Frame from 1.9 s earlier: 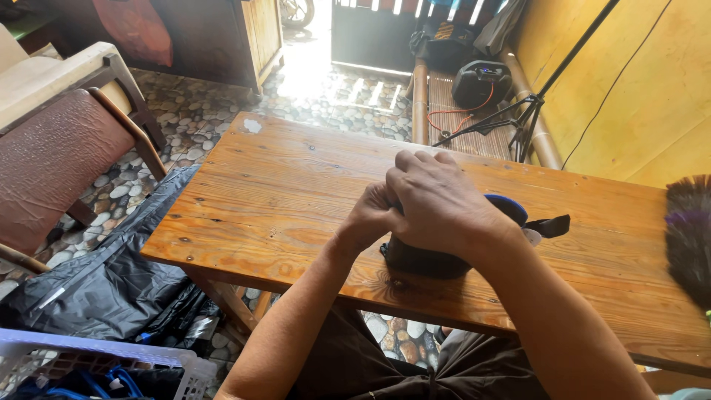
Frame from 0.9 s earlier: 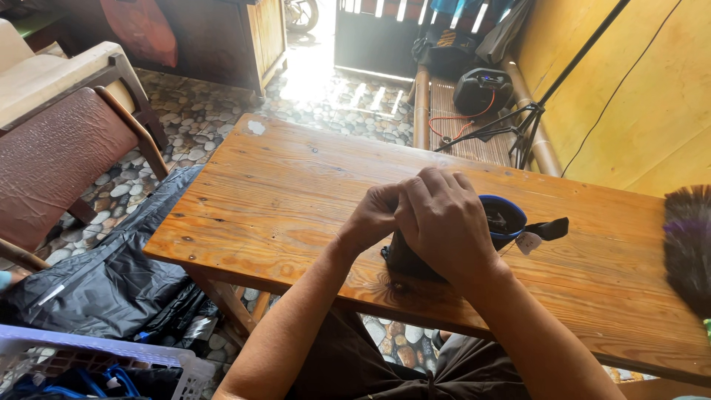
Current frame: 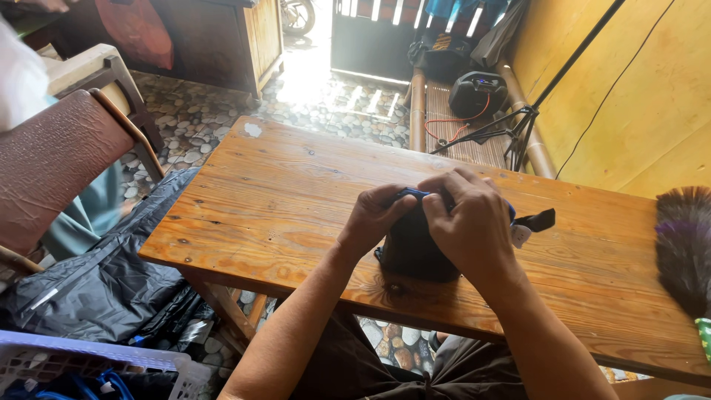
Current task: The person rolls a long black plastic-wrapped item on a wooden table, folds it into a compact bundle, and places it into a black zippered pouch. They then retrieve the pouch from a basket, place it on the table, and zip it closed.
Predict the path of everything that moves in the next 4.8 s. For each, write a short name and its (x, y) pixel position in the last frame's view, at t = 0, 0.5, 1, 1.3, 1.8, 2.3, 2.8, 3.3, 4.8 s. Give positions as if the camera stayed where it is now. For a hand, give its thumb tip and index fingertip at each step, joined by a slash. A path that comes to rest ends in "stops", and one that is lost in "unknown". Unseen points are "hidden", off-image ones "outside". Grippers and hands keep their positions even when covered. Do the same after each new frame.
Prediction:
black zippered pouch: (424, 240) (429, 233) (432, 234) (434, 243) (438, 248) (436, 248) (438, 247) (435, 246) (434, 235)
left hand: (415, 198)/(419, 192) (422, 199)/(427, 191) (415, 205)/(422, 192) (449, 237)/(457, 215) (448, 227)/(445, 219) (447, 223)/(443, 220) (455, 221)/(457, 198) (454, 214)/(450, 206) (421, 192)/(432, 192)
right hand: (430, 197)/(420, 187) (471, 208)/(468, 184) (457, 238)/(463, 215) (459, 234)/(460, 218) (470, 233)/(471, 202) (468, 227)/(472, 205) (469, 224)/(475, 214) (466, 224)/(466, 207) (466, 225)/(464, 209)

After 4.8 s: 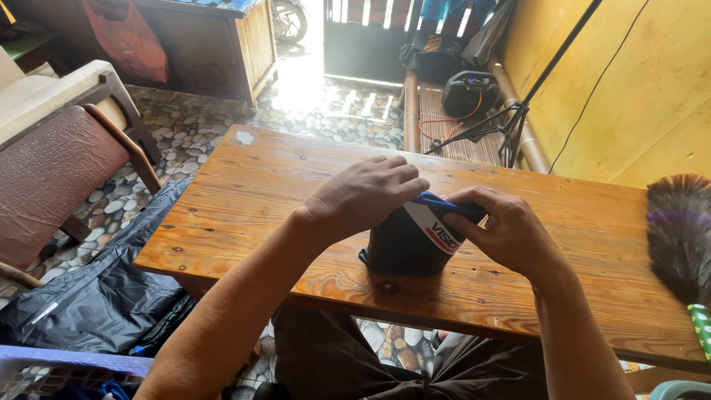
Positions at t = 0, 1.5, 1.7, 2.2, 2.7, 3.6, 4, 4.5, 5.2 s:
black zippered pouch: (419, 233) (418, 236) (419, 238) (416, 241) (456, 165) (440, 191) stops
left hand: (404, 191)/(415, 190) (422, 196)/(433, 198) (439, 198)/(451, 197) (471, 216)/(481, 204) (382, 138)/(352, 138) (406, 151)/(413, 154) (412, 158)/(417, 156) (420, 152)/(417, 166) (415, 154)/(412, 167)
right hand: (450, 222)/(447, 206) (448, 224)/(447, 204) (451, 227)/(452, 185) (451, 231)/(474, 155) (507, 172)/(515, 169) (475, 189)/(473, 185) (485, 187)/(486, 181) (480, 188)/(480, 182) (483, 194)/(499, 174)

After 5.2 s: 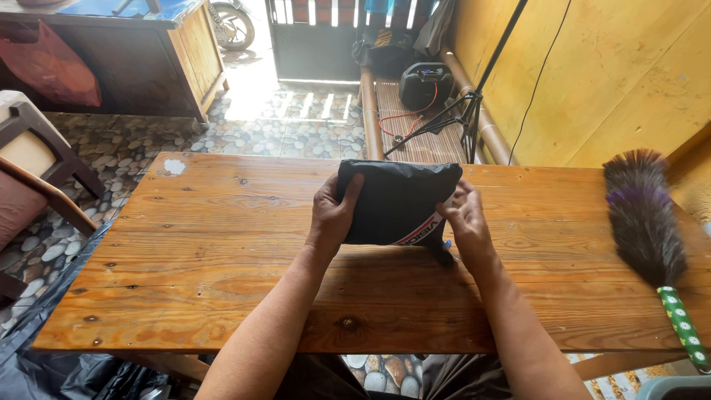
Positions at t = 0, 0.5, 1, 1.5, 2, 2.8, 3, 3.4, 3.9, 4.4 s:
black zippered pouch: (398, 203) (397, 211) (398, 214) (400, 212) (399, 214) (408, 211) (421, 206) (420, 211) (404, 237) (407, 240)
left hand: (360, 170)/(360, 183) (380, 178)/(376, 191) (388, 184)/(382, 197) (401, 197)/(387, 199) (403, 192)/(389, 195) (388, 190)/(384, 194) (400, 204)/(386, 200) (402, 201)/(379, 216) (388, 194)/(382, 202) (406, 216)/(382, 198)
right hand: (438, 204)/(453, 180) (390, 173)/(403, 171) (404, 175)/(411, 188) (411, 175)/(414, 187) (409, 173)/(414, 188) (419, 164)/(424, 189) (443, 153)/(445, 184) (436, 153)/(437, 188) (399, 181)/(406, 204) (392, 186)/(400, 209)

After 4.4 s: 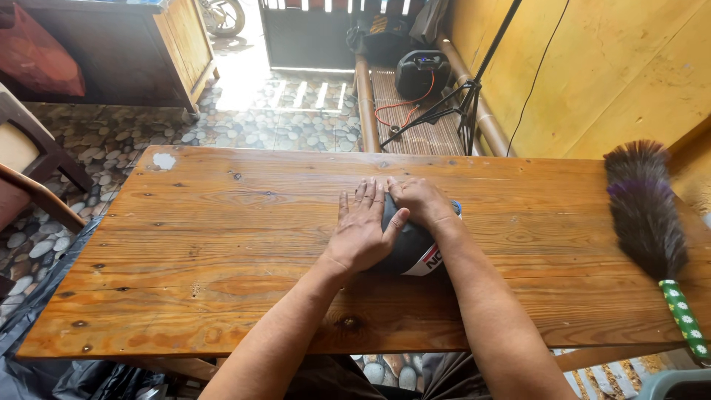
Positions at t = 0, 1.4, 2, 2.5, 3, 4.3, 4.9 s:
black zippered pouch: (408, 236) (398, 221) (397, 220) (387, 219) (429, 221) (439, 237) (451, 234)
feather duster with green dotted handle: (649, 226) (645, 209) (592, 219) (441, 242) (505, 259) (493, 248) (599, 209)
left hand: (408, 211)/(382, 192) (366, 184)/(368, 187) (355, 175)/(362, 196) (355, 176)/(363, 189) (401, 211)/(398, 186) (390, 269)/(404, 245) (400, 267)/(419, 230)
right hand: (392, 180)/(400, 202) (595, 233)/(637, 216) (590, 252)/(600, 252) (477, 306)/(466, 265) (536, 295)/(519, 273) (542, 314)/(535, 280) (578, 255)/(591, 202)

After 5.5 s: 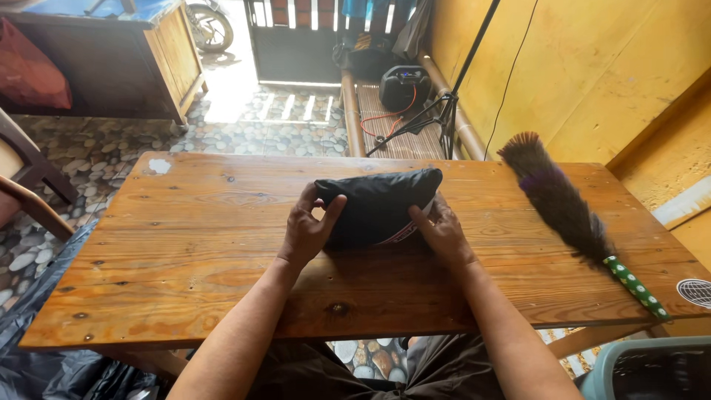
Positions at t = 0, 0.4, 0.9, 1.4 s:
black zippered pouch: (378, 209) (384, 214) (396, 213) (400, 208)
left hand: (345, 200)/(333, 195) (348, 178)/(347, 188) (380, 202)/(359, 196) (384, 214)/(356, 192)
right hand: (408, 208)/(412, 192) (408, 208)/(415, 207) (418, 199)/(424, 210) (425, 208)/(453, 171)

